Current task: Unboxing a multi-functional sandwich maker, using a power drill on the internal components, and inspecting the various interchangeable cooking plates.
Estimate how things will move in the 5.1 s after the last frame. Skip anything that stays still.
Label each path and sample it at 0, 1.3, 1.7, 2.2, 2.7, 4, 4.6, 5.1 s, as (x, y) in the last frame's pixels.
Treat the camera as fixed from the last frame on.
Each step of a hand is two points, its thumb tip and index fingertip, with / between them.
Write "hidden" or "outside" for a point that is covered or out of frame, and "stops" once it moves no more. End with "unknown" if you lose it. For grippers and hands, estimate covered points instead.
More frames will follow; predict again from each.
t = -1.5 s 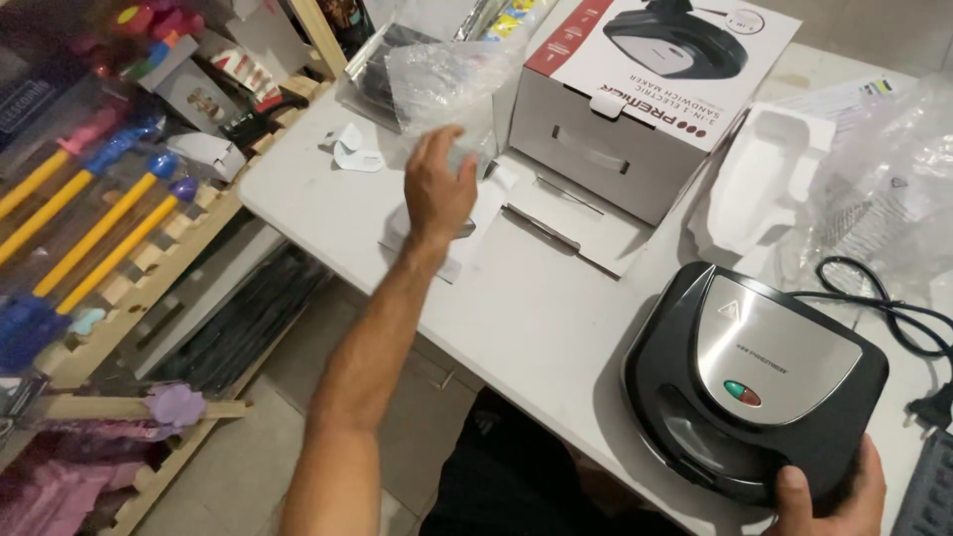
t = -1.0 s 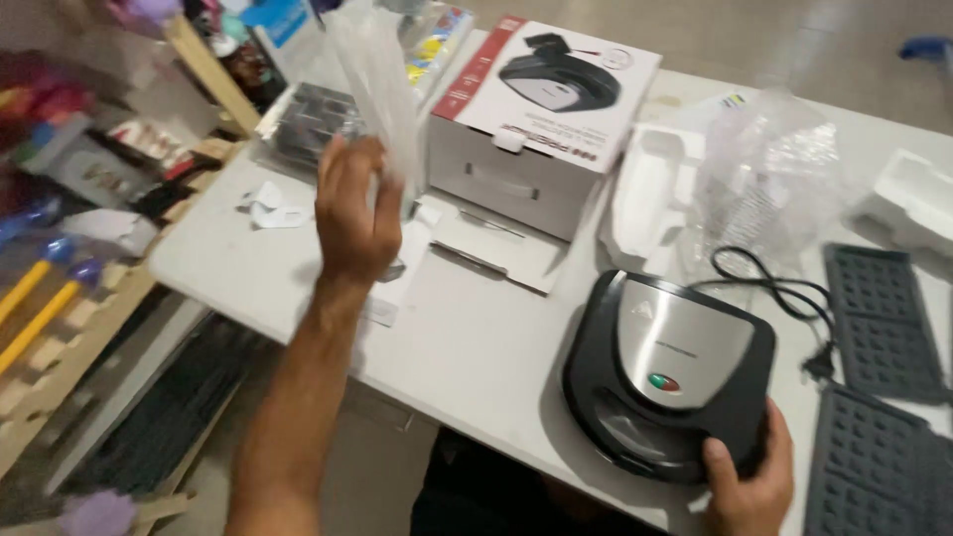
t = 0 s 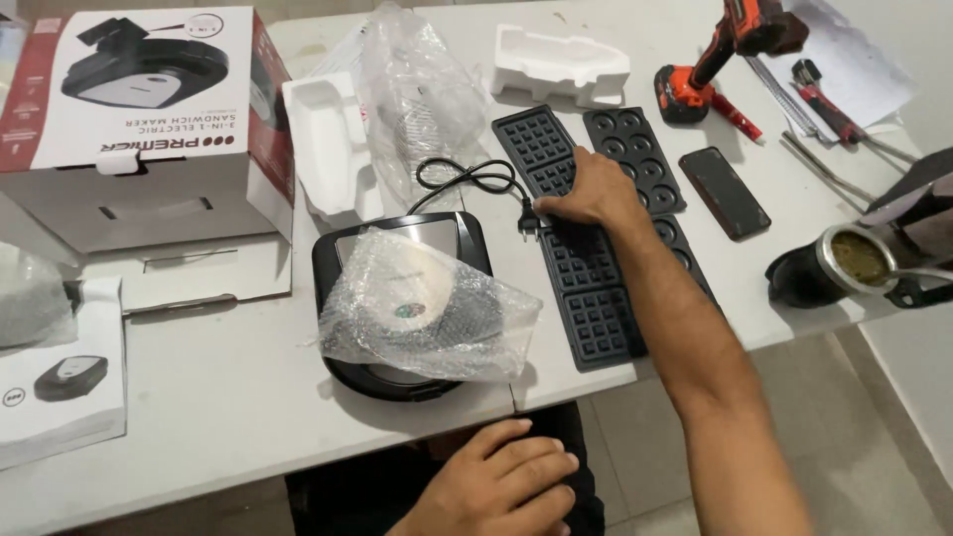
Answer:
bubble wrap pouch: (426, 310) (426, 310) (417, 338) (274, 337) (274, 373) (274, 373) (274, 373) (278, 352)
black waffle plate: (539, 153) (771, 386) (743, 388) (717, 380) (690, 373) (638, 344) (576, 388) (581, 364)
black waffle plate: (591, 292) (597, 288) (587, 306) (587, 306) (587, 306) (611, 335) (558, 383) (558, 375)
left hand: (577, 516)/(565, 494) (666, 345)/(631, 256) (475, 420)/(435, 350) (260, 345)/(287, 344) (466, 474)/(484, 451) (611, 444)/(619, 333) (572, 513)/(533, 297) (222, 422)/(254, 386)
right hand: (535, 206)/(572, 169) (757, 458)/(801, 370) (735, 470)/(761, 372) (698, 463)/(733, 364) (689, 467)/(716, 357) (617, 434)/(604, 337) (567, 515)/(604, 368) (570, 502)/(559, 348)

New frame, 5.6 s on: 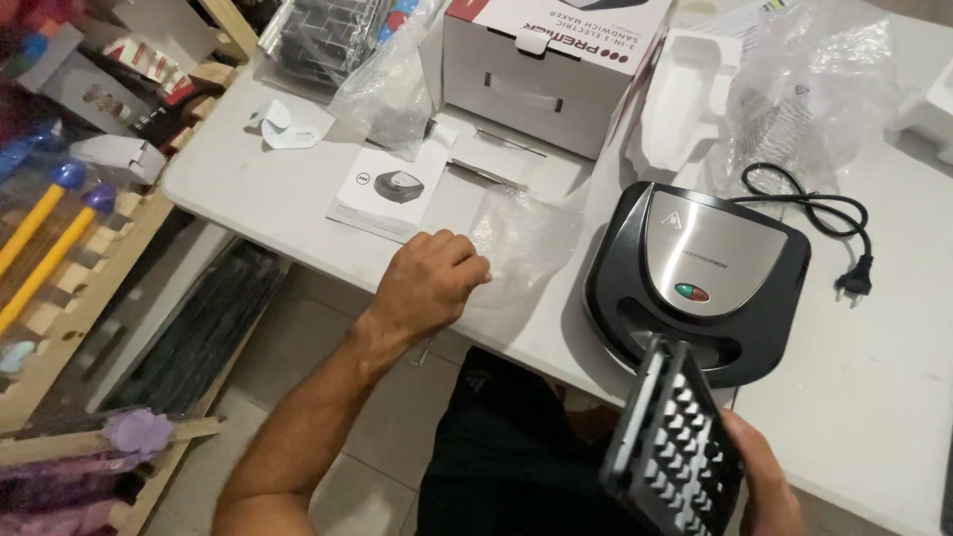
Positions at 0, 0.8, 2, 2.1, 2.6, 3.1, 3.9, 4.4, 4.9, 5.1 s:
bubble wrap pouch: (524, 241) (464, 189) (457, 231) (463, 231) (451, 236) (451, 245) (435, 250) (446, 248) (440, 258) (437, 266)
black waffle plate: (682, 444) (621, 442) (512, 388) (510, 388) (508, 386) (522, 361) (472, 296) (472, 281) (455, 279) (453, 286)
black waffle plate: (637, 424) (570, 410) (442, 361) (439, 361) (437, 351) hidden hidden hidden hidden hidden
left hand: (486, 269)/(470, 276) (416, 170)/(374, 117) (412, 254)/(425, 275) (412, 270)/(406, 289) (442, 259)/(458, 241) (435, 290)/(450, 283) (469, 325)/(482, 314) (467, 320)/(474, 316) (452, 327)/(460, 324) (431, 329)/(384, 293)
right hand: (706, 512)/(733, 417) (641, 512)/(664, 422) (550, 471)/(559, 350) (546, 472)/(557, 349) (548, 475)/(551, 350) (540, 445)/(573, 333) (485, 376)/(528, 276) (467, 378)/(515, 274) (501, 354)/(507, 266) (505, 363)/(493, 295)

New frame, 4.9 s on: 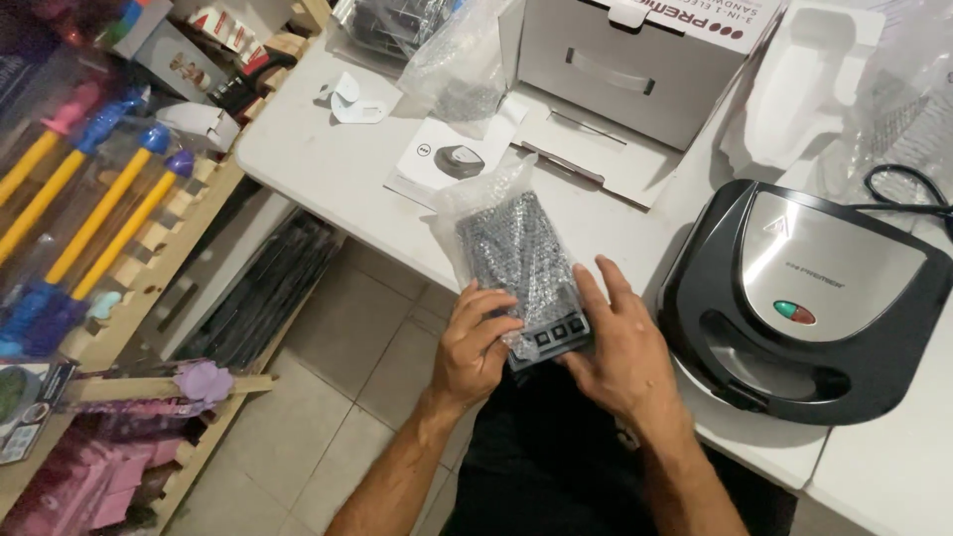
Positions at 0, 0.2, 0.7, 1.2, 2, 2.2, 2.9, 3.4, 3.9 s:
bubble wrap pouch: (509, 256) (505, 263) (507, 288) (510, 283) (520, 272) (500, 253) (484, 218) stops
bubble wrap pouch: (459, 65) (459, 65) (459, 65) (459, 65) (459, 65) (459, 65) (470, 56) (467, 55) outside
black waffle plate: (523, 278) (519, 285) (515, 300) (515, 288) (521, 273) (502, 253) (483, 218) stops
left hand: (515, 329)/(523, 326) (491, 329)/(445, 286) (485, 345)/(497, 334) (498, 368)/(480, 397) (497, 333)/(479, 290) (433, 283)/(440, 250) (420, 107)/(445, 74) (434, 59)/(404, 53) (497, 30)/(495, 16)
right hand: (562, 360)/(577, 269) (564, 369)/(557, 297) (578, 372)/(572, 333) (588, 346)/(593, 340) (552, 357)/(568, 319) (552, 363)/(577, 304) (559, 359)/(573, 319) (556, 362)/(567, 328) (555, 370)/(565, 342)

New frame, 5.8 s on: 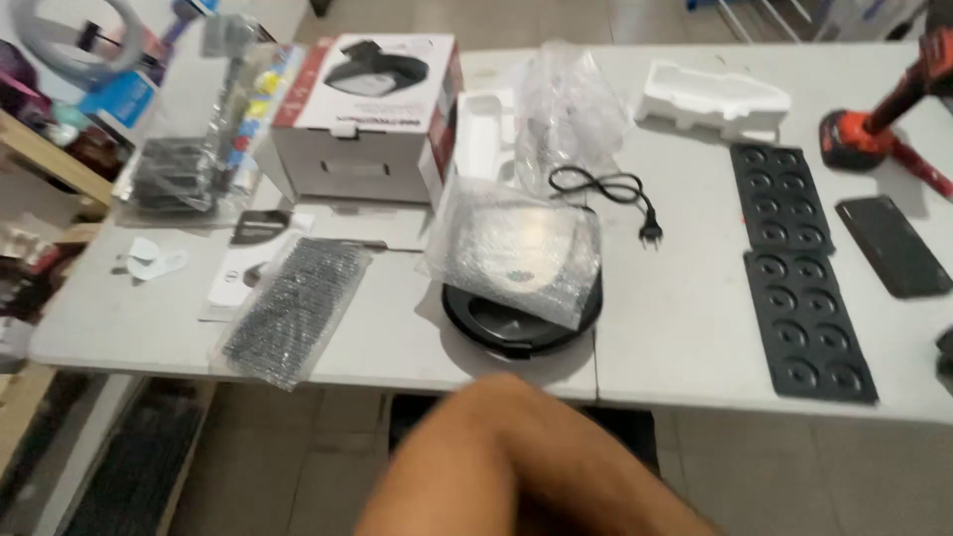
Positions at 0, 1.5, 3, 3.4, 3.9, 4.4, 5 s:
black donut plate: (780, 198) (867, 234) (760, 406) (661, 355) (674, 353) (704, 361) (640, 370)
black donut plate: (809, 326) (809, 326) (712, 384) (647, 352) (667, 356) hidden hidden
left hand: outside (631, 446)/(635, 419) (743, 476)/(722, 299) (629, 438)/(628, 281) (619, 441)/(634, 274) (557, 311)/(552, 294) (543, 332)/(543, 324)

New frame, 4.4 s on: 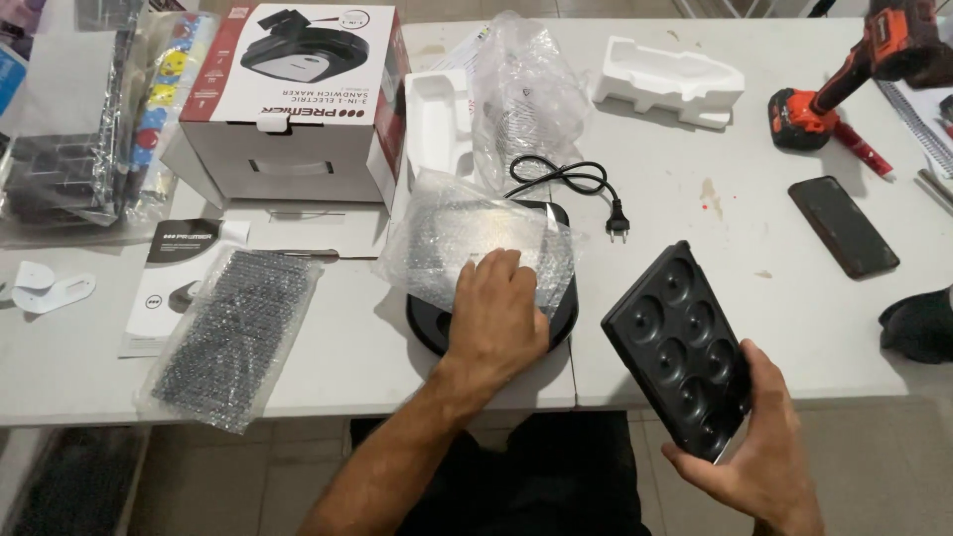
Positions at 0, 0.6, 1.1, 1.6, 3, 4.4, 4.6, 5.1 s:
bubble wrap pouch: (476, 246) (486, 262) (511, 281) (511, 270) (503, 287) stops
black donut plate: (681, 351) (619, 366) (577, 335) (531, 292) (503, 293) stops
left hand: (532, 311)/(525, 293) (523, 340)/(523, 332) (574, 352)/(574, 347) (567, 354)/(563, 348) (469, 387)/(460, 349) (424, 364)/(436, 336) (436, 365)/(435, 355) (473, 390)/(454, 331)
right hand: (672, 454)/(746, 344) (669, 458)/(681, 329) (602, 430)/(631, 309) (558, 410)/(596, 284) (553, 365)/(578, 364) (545, 366)/(570, 332) (542, 366)/(566, 334) (548, 369)/(573, 344)

